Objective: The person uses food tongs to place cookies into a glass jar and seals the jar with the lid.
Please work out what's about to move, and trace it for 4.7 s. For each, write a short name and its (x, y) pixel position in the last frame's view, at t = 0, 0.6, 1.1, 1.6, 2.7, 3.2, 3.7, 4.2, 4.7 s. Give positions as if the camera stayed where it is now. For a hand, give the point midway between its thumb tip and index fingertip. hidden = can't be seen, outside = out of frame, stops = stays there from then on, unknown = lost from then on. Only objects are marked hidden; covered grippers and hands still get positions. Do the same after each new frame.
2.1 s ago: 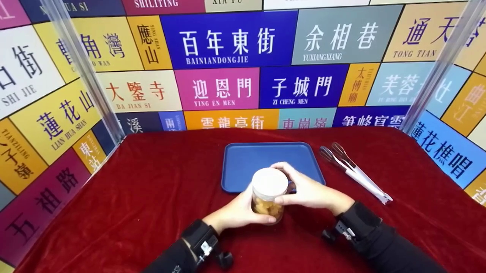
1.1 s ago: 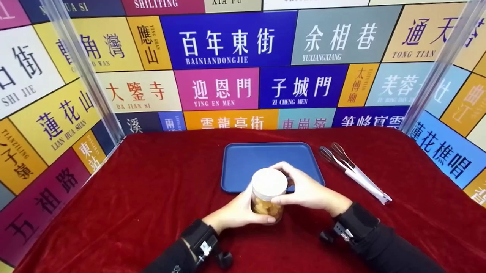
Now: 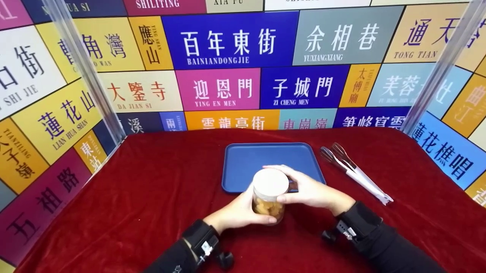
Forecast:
right hand: (275, 180) (275, 181) (275, 184) (273, 184) (272, 183) (271, 184) (270, 184) (282, 159) (307, 150)

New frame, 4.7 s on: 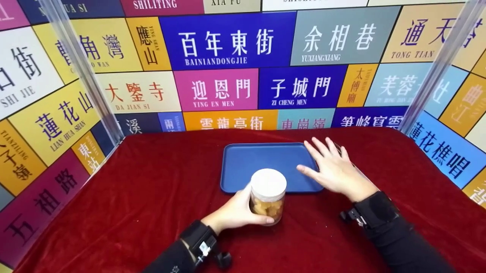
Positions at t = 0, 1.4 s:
glass jar of cookies: (267, 206) (188, 161)
white round jar lid: (268, 183) (184, 143)
left hand: (277, 196) (196, 155)

